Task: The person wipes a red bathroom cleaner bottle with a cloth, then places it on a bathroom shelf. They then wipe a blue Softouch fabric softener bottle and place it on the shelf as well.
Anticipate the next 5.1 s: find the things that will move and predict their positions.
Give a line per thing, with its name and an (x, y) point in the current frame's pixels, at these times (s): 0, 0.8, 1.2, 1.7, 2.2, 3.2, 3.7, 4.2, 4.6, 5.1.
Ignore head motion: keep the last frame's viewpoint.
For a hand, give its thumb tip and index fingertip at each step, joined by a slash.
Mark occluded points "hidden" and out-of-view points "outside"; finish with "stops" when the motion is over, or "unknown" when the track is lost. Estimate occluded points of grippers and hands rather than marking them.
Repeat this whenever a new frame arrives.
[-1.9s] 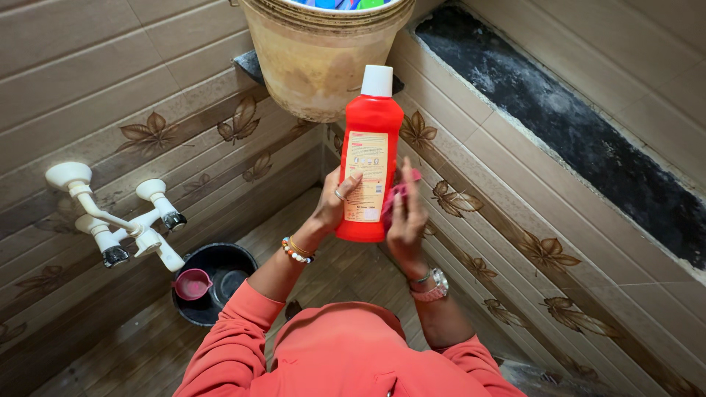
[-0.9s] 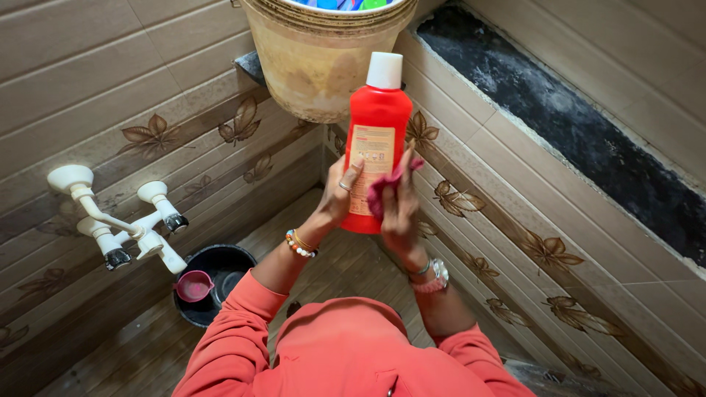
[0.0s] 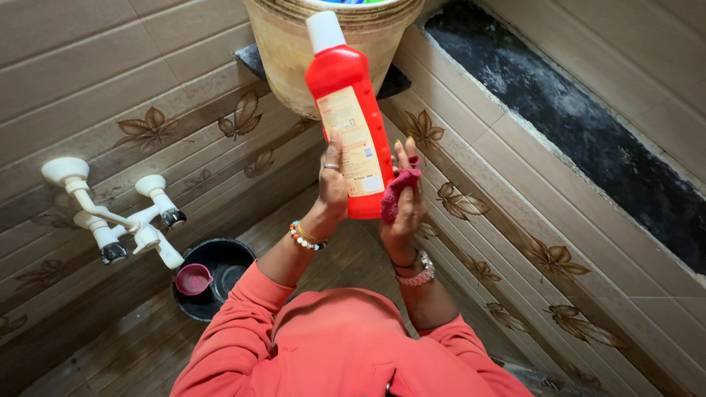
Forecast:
red bathroom cleaner bottle with white cap: (349, 121) (369, 124) (362, 127) (350, 127) (384, 144) (398, 164) (391, 149) (395, 168) (407, 157) (388, 149)
small dark pink cloth: (399, 190) (412, 211) (406, 205) (395, 199) (406, 187) (432, 160) (404, 161) (418, 114) (437, 101) (410, 147)
left hand: (330, 134)/(366, 128) (345, 133)/(391, 135) (360, 155)/(381, 138) (333, 150)/(374, 114) (365, 172)/(384, 135) (382, 189)/(378, 149) (379, 186)/(381, 146) (392, 213)/(389, 154) (388, 214)/(387, 153) (379, 182)/(380, 149)
right hand: (407, 189)/(403, 152) (402, 212)/(427, 187) (414, 206)/(438, 175) (414, 193)/(405, 158) (389, 183)/(411, 134) (409, 164)/(417, 129) (386, 161)/(432, 118) (403, 127)/(411, 86) (434, 108)/(426, 76) (403, 151)/(424, 113)

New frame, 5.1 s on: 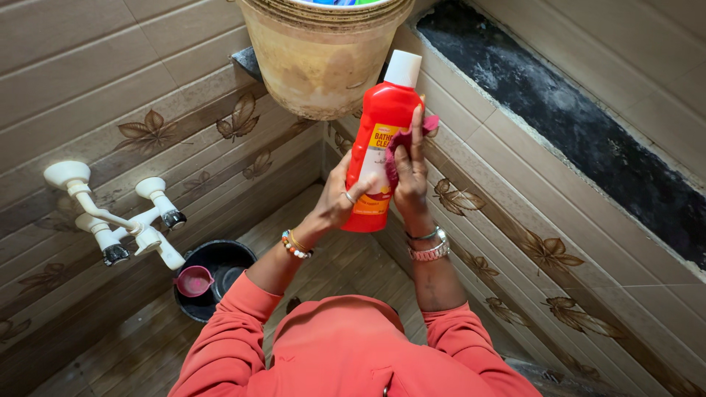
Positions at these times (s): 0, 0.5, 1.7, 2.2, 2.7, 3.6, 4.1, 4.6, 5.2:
red bathroom cleaner bottle with white cap: (382, 147) (359, 131) (320, 172) (349, 139) (390, 183) (393, 161) (381, 184) (383, 185) (373, 166)
small dark pink cloth: (404, 143) (377, 209) (398, 193) (376, 183) (419, 148) (431, 111) (419, 130) (437, 142) (406, 173)
left hand: (374, 180)/(374, 147) (349, 160)/(361, 142) (364, 191)/(343, 140) (331, 172)/(361, 144) (396, 213)/(400, 178) (387, 207)/(370, 155) (380, 225)/(385, 191) (372, 209)/(392, 199) (347, 168)/(382, 166)
right hand: (397, 148)/(417, 109) (374, 214)/(378, 185) (397, 196)/(402, 162) (361, 196)/(381, 155) (423, 136)/(407, 92) (416, 116)/(404, 108) (430, 101)/(387, 99) (448, 139)/(446, 89) (394, 176)/(408, 157)

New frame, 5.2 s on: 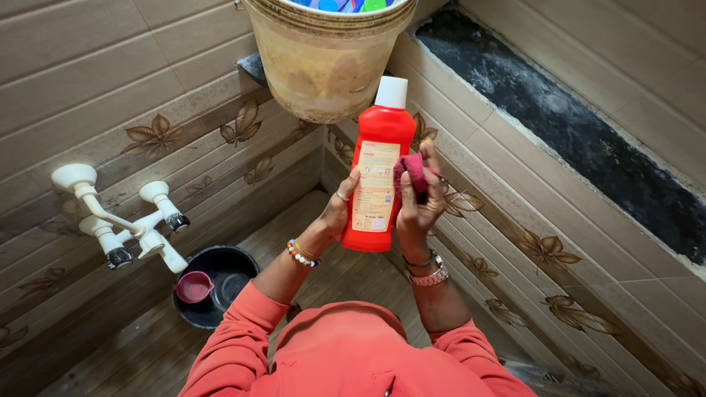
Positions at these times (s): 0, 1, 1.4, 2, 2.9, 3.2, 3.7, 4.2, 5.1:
red bathroom cleaner bottle with white cap: (378, 169) (377, 156) (376, 128) (380, 130) (393, 147) (385, 165) (374, 189) (368, 213) (373, 175)
small dark pink cloth: (411, 173) (369, 145) (359, 202) (403, 218) (394, 176) (423, 130) (369, 117) (373, 150) (403, 155)
left hand: (353, 170)/(386, 169) (334, 156)/(384, 154) (323, 139)/(384, 140) (338, 124)/(408, 126) (357, 155)/(401, 149) (360, 174)/(395, 171) (349, 188)/(386, 190) (344, 204)/(370, 217) (368, 189)/(370, 175)
right hand: (400, 177)/(413, 158) (361, 169)/(360, 142) (354, 215)/(355, 202) (399, 204)/(409, 178) (394, 191)/(398, 165) (409, 155)/(430, 112) (400, 143)/(365, 130) (426, 181)/(368, 172) (416, 130)/(395, 122)

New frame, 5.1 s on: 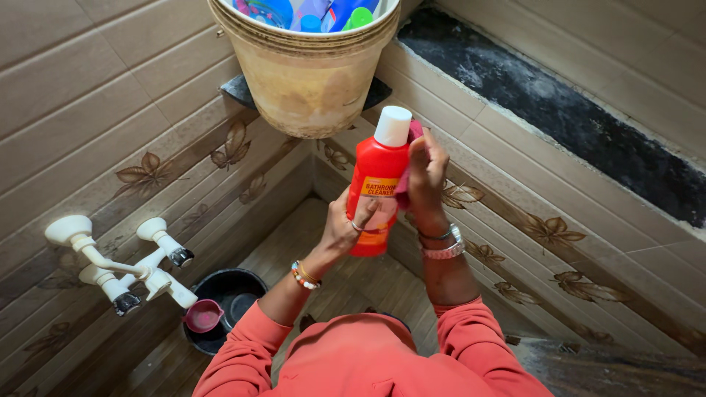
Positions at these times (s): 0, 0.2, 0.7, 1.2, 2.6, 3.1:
red bathroom cleaner bottle with white cap: (378, 185) (393, 203) (424, 202) (447, 145) (542, 127) (565, 186)
small dark pink cloth: (409, 165) (440, 153) (436, 137) (493, 109) (583, 147) (610, 118)
left hand: (376, 201)/(374, 185) (384, 208)/(398, 208) (412, 205)/(423, 208) (445, 165)/(435, 145) (534, 148)/(519, 139) (548, 177)/(556, 192)
right hand: (422, 141)/(395, 132) (470, 109)/(395, 121) (480, 117)/(430, 135) (492, 137)/(484, 102) (579, 162)/(584, 126) (674, 114)/(601, 115)

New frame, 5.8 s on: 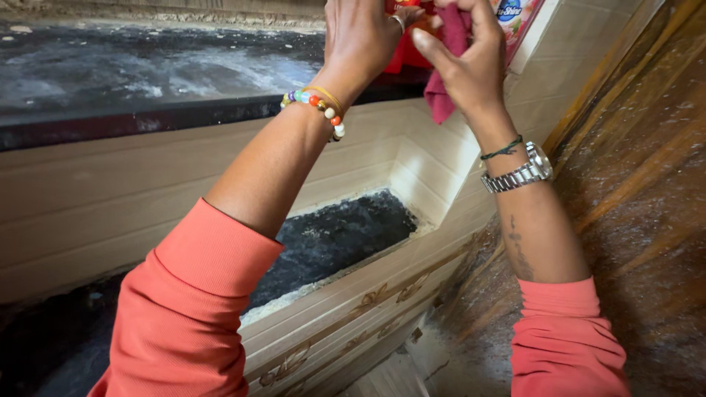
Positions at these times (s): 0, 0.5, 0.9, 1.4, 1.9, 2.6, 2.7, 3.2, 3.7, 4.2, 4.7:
small dark pink cloth: (445, 72) (470, 70) (460, 60) (456, 65) (455, 76) (452, 77) (455, 77) (454, 79) (452, 80) (453, 83) (454, 87)
right hand: (420, 32)/(445, 14) (449, 37)/(485, 30) (430, 31)/(475, 17) (429, 36)/(471, 18) (428, 45)/(460, 60) (429, 47)/(461, 64) (429, 47)/(461, 63) (430, 50)/(455, 61) (429, 51)/(456, 64) (431, 53)/(457, 66) (432, 57)/(457, 71)

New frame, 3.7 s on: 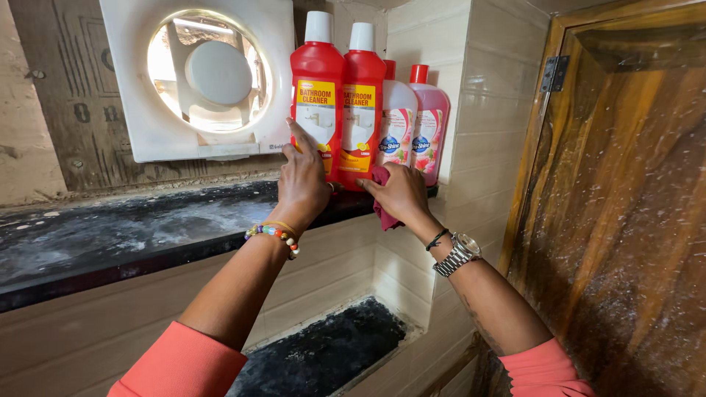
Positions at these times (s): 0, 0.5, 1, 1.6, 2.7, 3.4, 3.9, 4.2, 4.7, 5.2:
red bathroom cleaner bottle with white cap: (317, 101) (317, 101) (318, 104) (318, 105) (319, 104) (317, 109) (315, 107) (314, 115) (301, 161) (301, 161)
small dark pink cloth: (383, 197) (385, 199) (385, 202) (384, 203) (387, 202) (382, 203) (372, 202) (363, 203) (355, 218) (220, 319)
left hand: (333, 188)/(284, 120) (339, 191)/(284, 123) (341, 192)/(285, 123) (338, 192)/(286, 125) (336, 188)/(290, 125) (335, 192)/(289, 130) (332, 188)/(281, 129) (336, 182)/(273, 139) (271, 326)/(274, 283) outside
right hand: (359, 181)/(383, 185) (360, 182)/(384, 186) (362, 185)/(385, 190) (361, 188)/(384, 189) (364, 187)/(383, 186) (362, 190)/(378, 188) (355, 186)/(367, 179) (351, 186)/(362, 183) (337, 204)/(353, 208) (188, 317)/(214, 309)

